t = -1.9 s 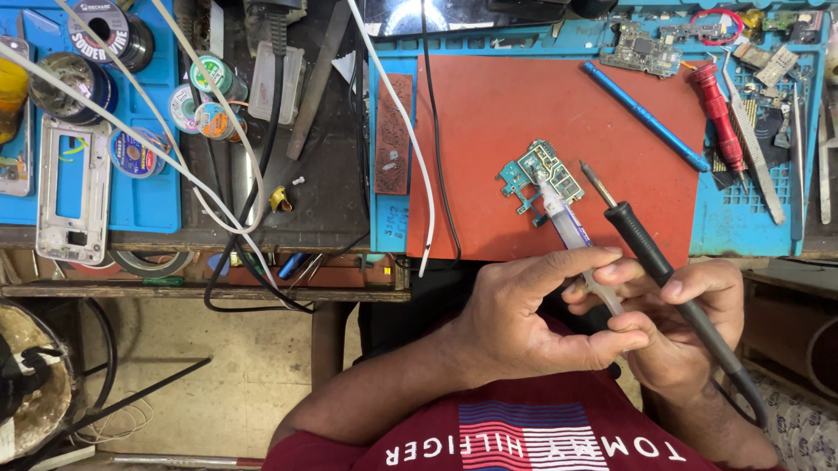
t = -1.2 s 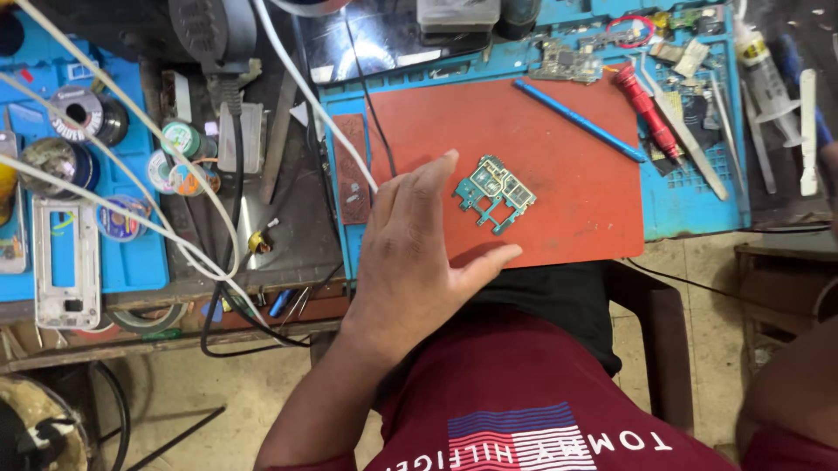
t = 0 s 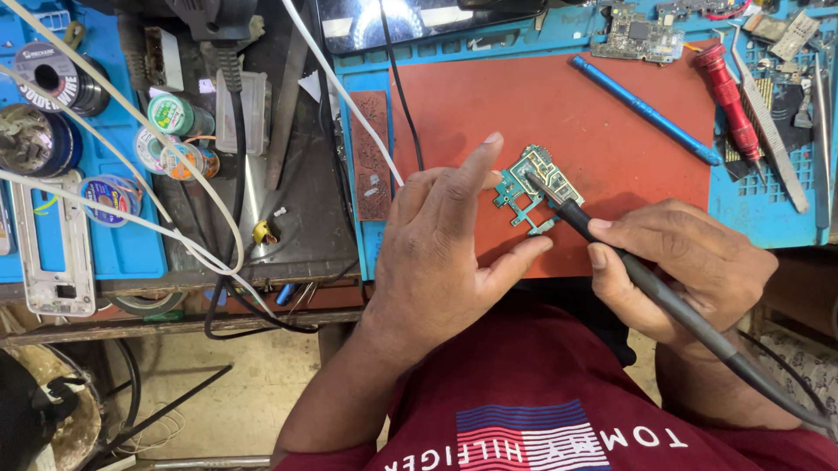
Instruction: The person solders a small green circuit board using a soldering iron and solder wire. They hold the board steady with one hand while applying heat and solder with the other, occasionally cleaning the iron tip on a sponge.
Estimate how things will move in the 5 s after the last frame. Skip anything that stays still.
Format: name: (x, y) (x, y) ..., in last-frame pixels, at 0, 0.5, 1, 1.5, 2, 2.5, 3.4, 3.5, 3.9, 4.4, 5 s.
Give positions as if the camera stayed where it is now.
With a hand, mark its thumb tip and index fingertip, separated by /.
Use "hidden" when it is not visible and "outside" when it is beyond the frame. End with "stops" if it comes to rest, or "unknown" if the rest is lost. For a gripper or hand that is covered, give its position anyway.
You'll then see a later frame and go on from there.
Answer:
black-handled soldering iron: (643, 277) (720, 215) (648, 269) (633, 271) (633, 273) (628, 274) (638, 269) (630, 276) (633, 276) (627, 274) (620, 280)
right hand: (591, 238)/(604, 214) (769, 191)/(686, 205) (599, 240)/(622, 209) (573, 238)/(594, 210) (575, 240)/(596, 211) (575, 245)/(595, 217) (578, 244)/(597, 216) (578, 244)/(599, 216) (578, 245)/(598, 217) (571, 250)/(595, 220) (567, 254)/(588, 224)

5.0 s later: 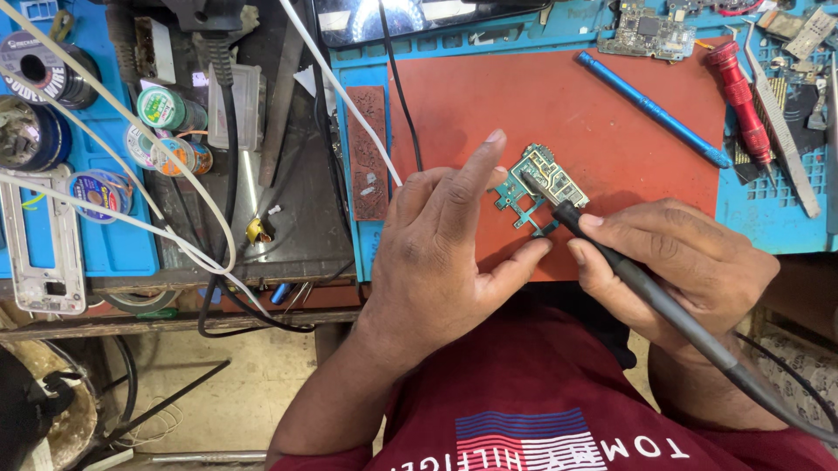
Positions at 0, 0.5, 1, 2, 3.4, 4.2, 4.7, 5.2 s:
black-handled soldering iron: (627, 271) (625, 274) (633, 271) (628, 267) (629, 264) (633, 267) (696, 271) (645, 289)
left hand: (543, 251)/(496, 137) (540, 252)/(495, 139) (541, 253)/(493, 140) (540, 256)/(492, 142) (538, 255)/(487, 141) (537, 252)/(485, 141) (534, 267)/(500, 155) (540, 243)/(496, 115)
right hand: (572, 244)/(595, 213) (570, 244)/(592, 218) (570, 248)/(592, 221) (565, 237)/(579, 203) (563, 230)/(580, 200) (563, 229)/(580, 198) (640, 226)/(643, 204) (583, 255)/(598, 219)

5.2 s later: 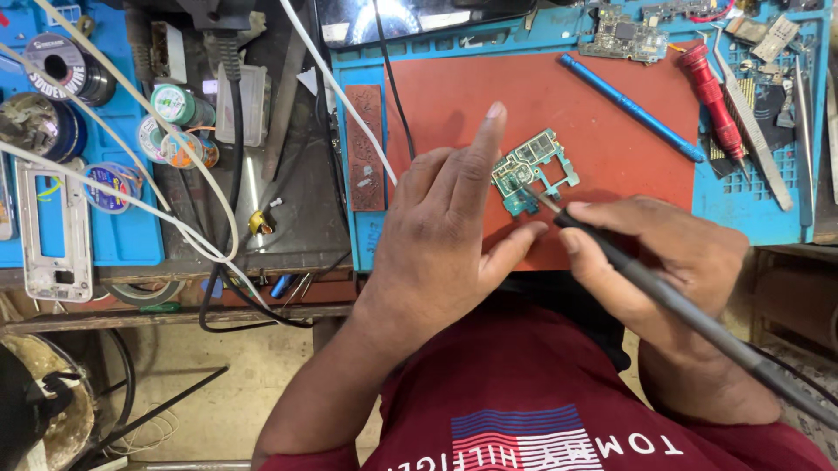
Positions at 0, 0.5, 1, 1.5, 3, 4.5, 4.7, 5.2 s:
small green circuit board: (533, 171) (530, 169) (528, 168) (527, 168) (522, 157) stops
black-handled soldering iron: (630, 268) (605, 267) (599, 262) (594, 262) (591, 279) (427, 269) (424, 269) (419, 269)
left hand: (533, 229)/(490, 105) (515, 225)/(480, 116) (506, 221)/(476, 113) (495, 221)/(476, 115) (372, 223)/(325, 176) (363, 211)/(298, 162) (362, 211)/(297, 161) (354, 213)/(292, 162)
right hand: (573, 238)/(586, 204) (541, 229)/(555, 200) (535, 229)/(552, 202) (535, 227)/(552, 201) (536, 255)/(549, 223) (395, 247)/(384, 215) (394, 245)/(380, 213) (388, 249)/(373, 217)

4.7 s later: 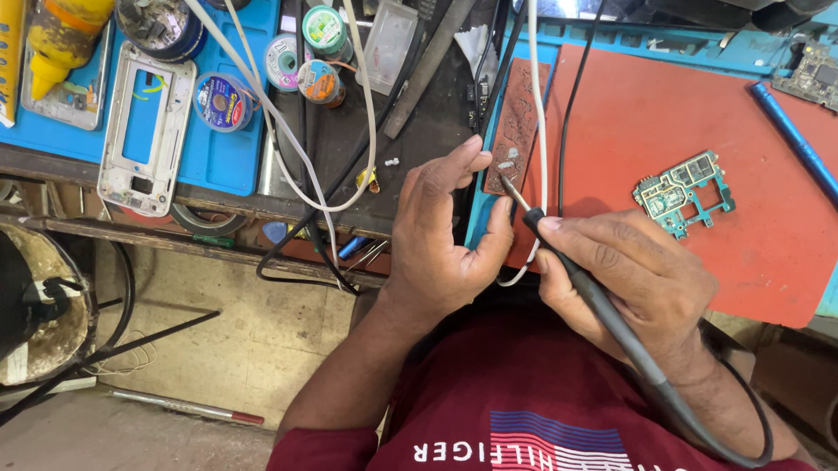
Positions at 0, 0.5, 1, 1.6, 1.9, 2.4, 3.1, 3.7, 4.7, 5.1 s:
small green circuit board: (682, 192) (682, 192) (682, 192) (682, 192) (682, 192) (682, 192) (682, 192) (679, 196) (668, 236) (669, 235)
black-handled soldering iron: (585, 285) (581, 284) (584, 280) (587, 276) (592, 275) (597, 274) (688, 351) outside (797, 311) (797, 307)
right hand: (545, 251)/(554, 216) (537, 254)/(546, 219) (540, 249)/(550, 214) (540, 243)/(550, 209) (544, 245)/(554, 210) (553, 243)/(564, 209) (657, 320)/(673, 288) (793, 267)/(796, 241) (714, 274)/(733, 244) (716, 275)/(734, 243)

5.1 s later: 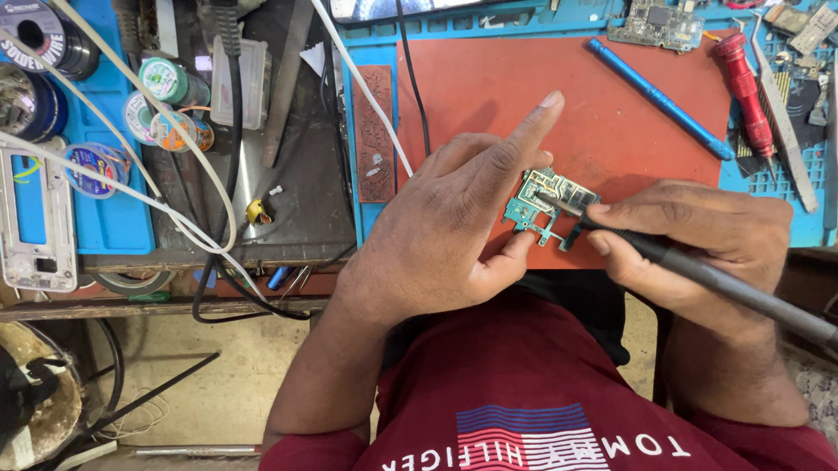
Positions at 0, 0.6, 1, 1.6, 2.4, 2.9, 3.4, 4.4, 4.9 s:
small green circuit board: (550, 205) (549, 207) (548, 206) (547, 207) (547, 207) (546, 207) (554, 195) (554, 176) (555, 173)
black-handled soldering iron: (665, 255) (668, 249) (665, 249) (659, 249) (657, 250) (654, 251) (681, 259) (633, 272) (640, 269)
left hand: (527, 238)/(548, 95) (527, 237)/(548, 96) (526, 237)/(546, 97) (526, 238)/(547, 100) (526, 238)/(546, 98) (524, 237)/(543, 101) (542, 243)/(531, 94) (547, 240)/(518, 92) (550, 241)/(518, 97)
right hand: (591, 237)/(600, 203) (591, 237)/(602, 200) (589, 236)/(599, 199) (587, 237)/(597, 197) (584, 237)/(595, 197) (579, 239)/(592, 198) (603, 231)/(621, 193) (571, 238)/(586, 208) (568, 240)/(583, 206)

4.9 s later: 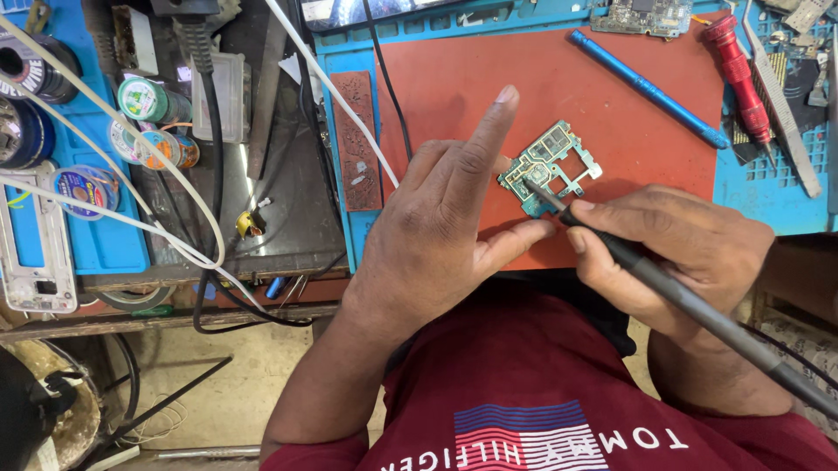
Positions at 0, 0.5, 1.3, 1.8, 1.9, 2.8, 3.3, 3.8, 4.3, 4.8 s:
small green circuit board: (549, 167) (545, 164) (543, 195) (543, 194) (543, 194) (547, 187) stops
black-handled soldering iron: (639, 264) (687, 261) (670, 234) (668, 226) (667, 230) (665, 223) (666, 213) (664, 216) (658, 221) (664, 211)
left hand: (547, 238)/(504, 95) (550, 232)/(500, 91) (502, 220)/(510, 102) (503, 217)/(510, 100) stops
right hand: (565, 237)/(579, 202) (609, 218)/(624, 184) (595, 221)/(598, 188) (596, 220)/(597, 185) (598, 218)/(598, 184) (594, 220)/(590, 184) (597, 216)/(595, 179) stops

